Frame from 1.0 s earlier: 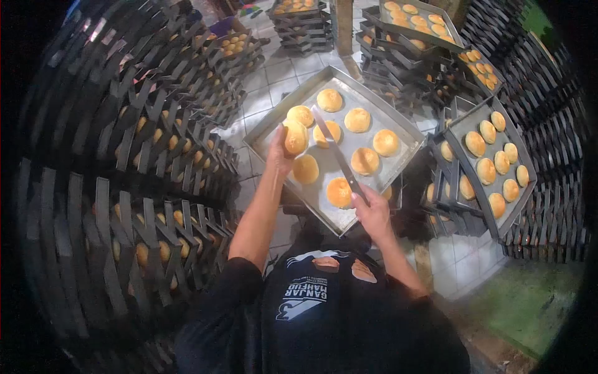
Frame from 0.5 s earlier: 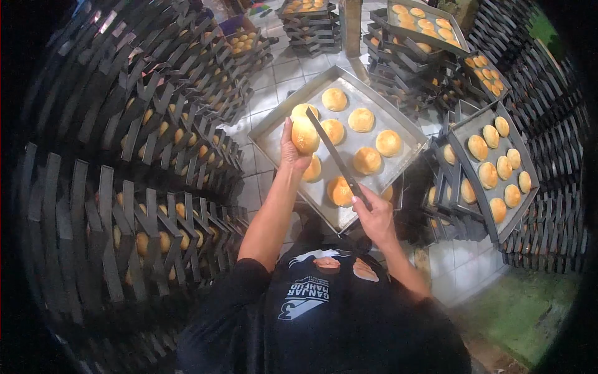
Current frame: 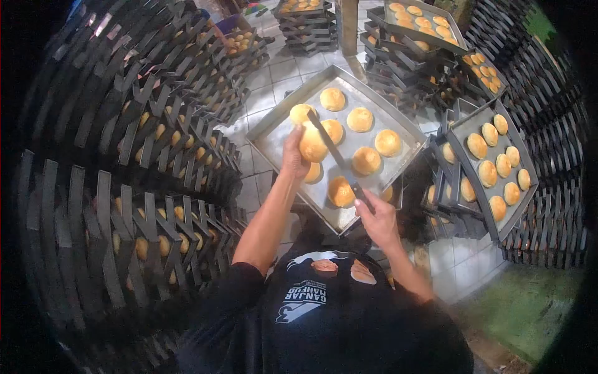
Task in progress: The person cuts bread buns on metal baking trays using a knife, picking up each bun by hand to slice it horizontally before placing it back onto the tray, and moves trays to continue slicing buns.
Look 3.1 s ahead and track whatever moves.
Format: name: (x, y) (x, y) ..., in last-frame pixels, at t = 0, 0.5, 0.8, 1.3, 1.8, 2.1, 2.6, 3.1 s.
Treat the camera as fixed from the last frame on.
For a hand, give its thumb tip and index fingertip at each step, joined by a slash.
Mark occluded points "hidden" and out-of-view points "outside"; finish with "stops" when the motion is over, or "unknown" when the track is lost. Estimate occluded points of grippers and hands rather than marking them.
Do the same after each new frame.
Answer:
long knife with dark handle: (340, 161) (341, 156) (344, 175) (337, 171) (331, 170) (325, 175) (342, 198) (421, 263)
round golden bread bun: (313, 143) (329, 165) (314, 165) (327, 169) (324, 160) (313, 157) (287, 138) (304, 155)
left hand: (301, 125)/(312, 124) (329, 146)/(334, 143) (317, 143)/(322, 143) (331, 149)/(334, 150) (318, 141)/(324, 143) (305, 137)/(312, 139) (274, 120)/(284, 125) (331, 155)/(325, 134)
right hand: (357, 197)/(359, 184) (361, 193)/(361, 181) (366, 210)/(365, 197) (356, 205)/(356, 193) (346, 198)/(348, 184) (343, 206)/(342, 196) (357, 233)/(356, 228) (403, 289)/(400, 286)

